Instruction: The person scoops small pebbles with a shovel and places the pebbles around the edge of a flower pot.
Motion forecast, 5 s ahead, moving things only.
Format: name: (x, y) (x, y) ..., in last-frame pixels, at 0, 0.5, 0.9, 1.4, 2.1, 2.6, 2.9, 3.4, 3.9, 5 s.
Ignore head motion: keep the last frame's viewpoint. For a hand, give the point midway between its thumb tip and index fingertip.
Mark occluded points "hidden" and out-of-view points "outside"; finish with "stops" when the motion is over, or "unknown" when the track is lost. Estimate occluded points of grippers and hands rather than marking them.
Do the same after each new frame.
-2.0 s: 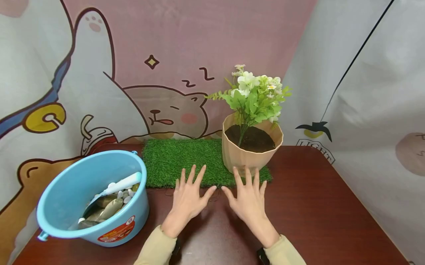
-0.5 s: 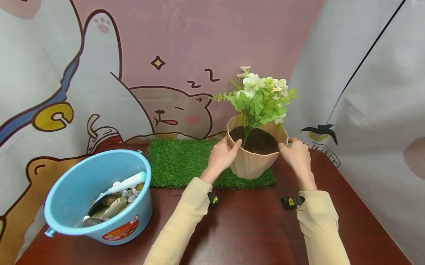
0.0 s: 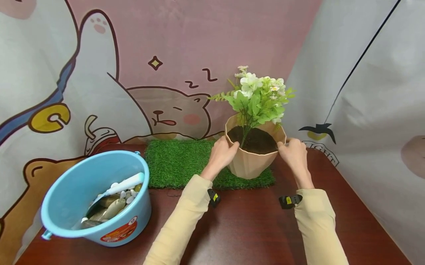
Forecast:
beige flower pot with white flowers: (254, 149) (253, 148) (246, 146) (239, 146) (222, 148) stops
left hand: (239, 142) (237, 144) (230, 142) (222, 141) (206, 144) (203, 143) (203, 143) (201, 141) (200, 147) (91, 167)
right hand: (287, 146) (287, 147) (280, 145) (273, 145) (256, 146) (252, 144) (253, 144) (251, 144) (239, 135) (171, 164)

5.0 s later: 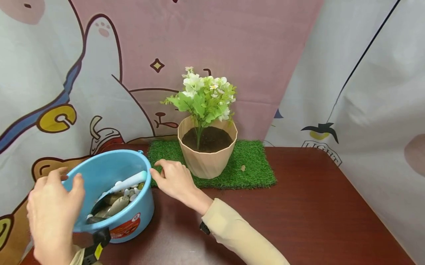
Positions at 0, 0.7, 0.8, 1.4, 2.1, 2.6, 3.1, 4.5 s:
blue plastic bucket of pebbles: (103, 194) (103, 195) (103, 194) (106, 194) (120, 194) (134, 194) (149, 196) (193, 204)
left hand: (71, 174) (52, 207) (52, 208) (54, 206) (72, 197) (91, 196) (107, 191) (152, 203)
right hand: (156, 167) (154, 171) (154, 171) (156, 173) (170, 176) (183, 180) (198, 184) (244, 194)

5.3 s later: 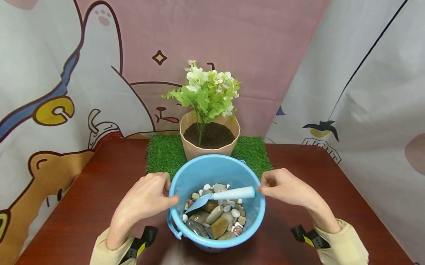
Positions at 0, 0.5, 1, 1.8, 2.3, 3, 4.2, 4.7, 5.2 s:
small light blue shovel: (218, 196) (218, 196) (212, 196) (237, 179) (243, 183) (240, 184) (225, 199) stops
smooth beige oval stone: (214, 214) (214, 214) (214, 214) (214, 214) (214, 214) (214, 214) (203, 221) (199, 222) (197, 216)
left hand: (175, 196) (181, 177) stops
right hand: (267, 192) (236, 187) (219, 191) (249, 174) (255, 175) (253, 179) (240, 195) (237, 199) (238, 198)

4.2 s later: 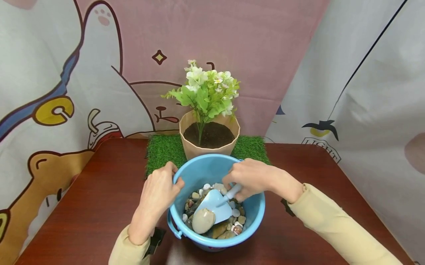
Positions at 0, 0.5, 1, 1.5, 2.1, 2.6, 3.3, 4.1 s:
small light blue shovel: (225, 199) (222, 201) (223, 200) (228, 193) (240, 179) (245, 164) (244, 145) (240, 134)
smooth beige oval stone: (203, 221) (199, 222) (197, 216) (199, 207) (210, 185) (217, 165) (218, 142) (215, 131)
right hand: (240, 195) (237, 198) (238, 197) (244, 191) (257, 178) (260, 165) (258, 146) (250, 135)

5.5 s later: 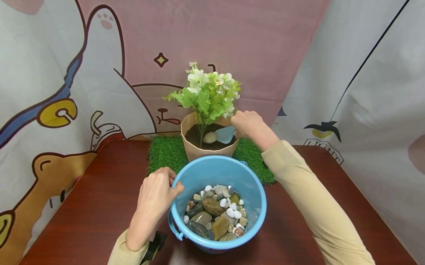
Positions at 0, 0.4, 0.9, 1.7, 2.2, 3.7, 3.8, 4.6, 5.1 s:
small light blue shovel: (233, 130) (236, 126) (247, 131) (253, 155) (251, 169) (244, 186) (243, 185) (232, 190) (229, 189)
right hand: (242, 133) (245, 132) (259, 134) (274, 155) (269, 168) (253, 181) (251, 181) (244, 186) (240, 185)

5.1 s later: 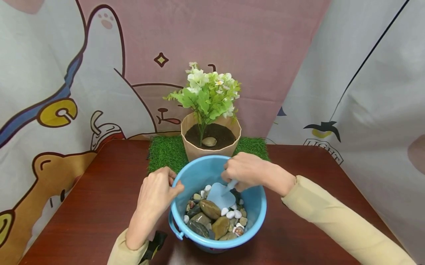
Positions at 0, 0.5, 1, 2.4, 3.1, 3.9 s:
small light blue shovel: (228, 188) (227, 188) (229, 191) (225, 204) (222, 208) (226, 192)
glossy brown oval stone: (210, 209) (210, 210) (207, 215) (199, 227) (195, 224) (195, 203)
right hand: (240, 184) (240, 184) (242, 186) (238, 198) (236, 202) (241, 189)

